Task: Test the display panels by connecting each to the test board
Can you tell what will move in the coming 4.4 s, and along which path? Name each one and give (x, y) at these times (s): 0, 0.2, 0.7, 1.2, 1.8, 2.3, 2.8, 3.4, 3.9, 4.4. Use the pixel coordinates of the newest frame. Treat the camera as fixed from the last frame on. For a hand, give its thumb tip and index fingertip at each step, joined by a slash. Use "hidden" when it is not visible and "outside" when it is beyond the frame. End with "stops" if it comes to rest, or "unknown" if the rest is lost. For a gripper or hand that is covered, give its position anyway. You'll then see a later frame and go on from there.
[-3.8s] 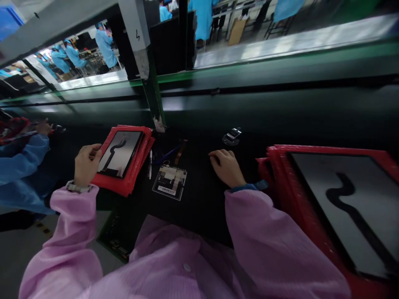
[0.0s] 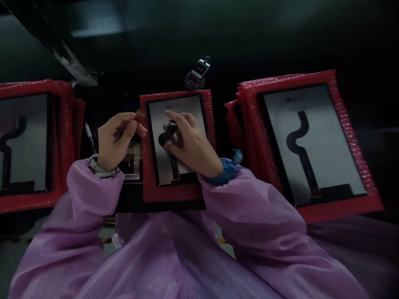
orange test board flex cable: (140, 117) (143, 126) (149, 141) (151, 142) (152, 143) (152, 142) (153, 142) (139, 129) (131, 130) (131, 130)
left hand: (137, 121)/(140, 123) (145, 131)/(147, 132) (149, 143)/(149, 147) (150, 145)/(151, 150) (151, 145)/(151, 150) (152, 145)/(152, 149) (159, 145)/(152, 149) (140, 132)/(140, 125) (166, 200)/(167, 184) (146, 182)/(141, 170)
right hand: (165, 141)/(165, 111) (164, 129)/(169, 100) (165, 142)/(168, 151) (163, 146)/(165, 153) (164, 146)/(166, 152) (163, 146)/(165, 152) (163, 145)/(165, 151) (168, 132)/(164, 130) (209, 137)/(208, 120) (216, 140)/(210, 128)

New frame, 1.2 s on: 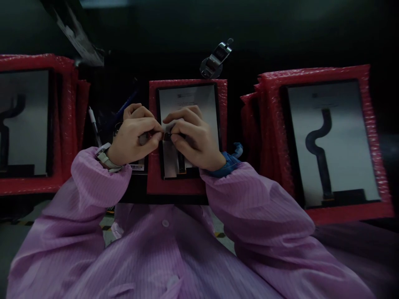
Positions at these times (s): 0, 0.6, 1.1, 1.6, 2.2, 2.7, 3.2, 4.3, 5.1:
display panel with black ribbon cable: (188, 130) (189, 130) (189, 130) (188, 130) (189, 133) (186, 132) (189, 129) (194, 130) (168, 125)
orange test board flex cable: (158, 131) (159, 132) (159, 132) (159, 131) (147, 116) (138, 117) (138, 117) (138, 117) hidden
left hand: (158, 134)/(158, 139) (159, 134)/(158, 140) (160, 134)/(159, 139) (167, 134)/(159, 138) (150, 118)/(150, 111) (170, 192)/(171, 176) (150, 173)/(145, 161) (173, 175)/(172, 161) unknown
right hand: (173, 135)/(174, 143) (173, 136)/(175, 143) (172, 135)/(174, 143) (172, 134)/(173, 142) (179, 120)/(174, 118) (218, 131)/(220, 112) (226, 134)/(221, 121) (221, 149)/(221, 139) (137, 194)/(136, 146)

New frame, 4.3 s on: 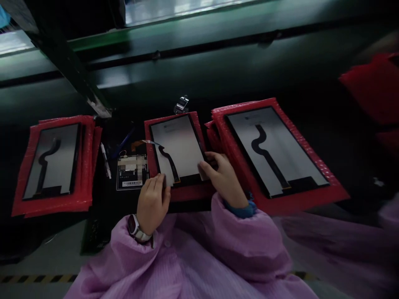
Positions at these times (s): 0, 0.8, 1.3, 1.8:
display panel with black ribbon cable: (179, 150) (158, 148) (143, 147) (157, 150)
right hand: (202, 162)/(202, 156) (137, 190)/(137, 162) (160, 174)/(162, 150) (149, 180)/(171, 131)

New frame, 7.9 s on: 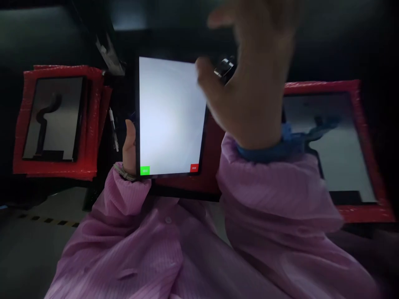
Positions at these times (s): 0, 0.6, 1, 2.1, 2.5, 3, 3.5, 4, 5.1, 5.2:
display panel with black ribbon cable: (171, 119) (169, 126) (190, 134) (217, 141) (228, 148) (223, 130) (194, 135) (200, 135) (192, 134) (190, 132)
red bubble-wrap sleeve: (209, 154) (209, 154) (209, 154) (209, 154) (209, 154) (209, 154) (209, 154) (209, 154) (209, 154) (195, 135)
orange test board flex cable: hidden hidden hidden (153, 120) (153, 120) (153, 120) (153, 120) (162, 122) (147, 108) (147, 108)
left hand: (127, 119)/(155, 110) (136, 113)/(168, 115) (195, 121)/(194, 105) (152, 163)/(157, 151) (163, 174)/(165, 165) (164, 173)/(168, 161) (162, 170)/(164, 162) (166, 119)/(164, 119) (124, 107)/(96, 89) (173, 149)/(163, 123)

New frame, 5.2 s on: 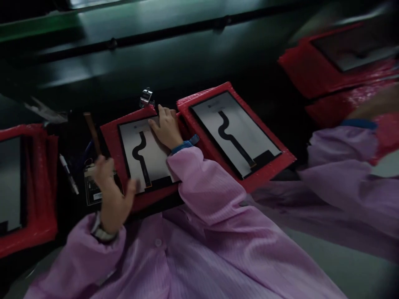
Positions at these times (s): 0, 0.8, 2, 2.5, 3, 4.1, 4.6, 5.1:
display panel with black ribbon cable: (148, 153) (151, 160) outside outside outside stops
red bubble-wrap sleeve: (143, 158) (143, 161) outside outside outside stops
display panel with black ribbon cable: (234, 133) (234, 133) (234, 133) (234, 133) (234, 133) (234, 136) (231, 143) (177, 167)
red bubble-wrap sleeve: (236, 139) (236, 139) (236, 139) (236, 139) (236, 139) (239, 145) (235, 151) (175, 174)
left hand: (129, 177)/(109, 160) (132, 193)/(105, 179) outside outside outside (156, 210)/(167, 203) (189, 199)/(190, 185) (160, 200)/(153, 194)
right hand: (149, 120)/(153, 107) (161, 99)/(170, 106) (151, 119)/(156, 105) (150, 121)/(155, 106) (140, 110)/(142, 91) (209, 176)/(214, 164) (221, 190)/(212, 185) (163, 220)/(158, 217)

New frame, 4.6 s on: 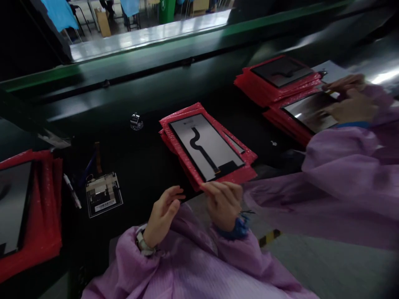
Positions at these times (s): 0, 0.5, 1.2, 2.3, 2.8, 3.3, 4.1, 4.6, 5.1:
display panel with black ribbon cable: (204, 147) (167, 172) (150, 170) (146, 168) stops
red bubble-wrap sleeve: (207, 153) (165, 177) (150, 175) stops
blue pen: (88, 169) (88, 169) (88, 169) (176, 208) (194, 175) (168, 181) (163, 196) (156, 217) (98, 175)
left hand: (180, 198)/(181, 187) (155, 201)/(150, 200) (103, 189)/(108, 189) (167, 224)/(168, 238) (132, 225)/(136, 247) (139, 215)/(147, 217) (144, 219)/(150, 212) (145, 238)/(157, 237) (88, 190)/(96, 193)
right hand: (206, 188)/(199, 185) (161, 222)/(155, 218) (176, 197)/(163, 180) (166, 208)/(174, 223) (210, 160)/(192, 171) (155, 181)/(165, 189) (147, 200)/(158, 208) (150, 221)/(127, 222) (126, 191)/(118, 178)

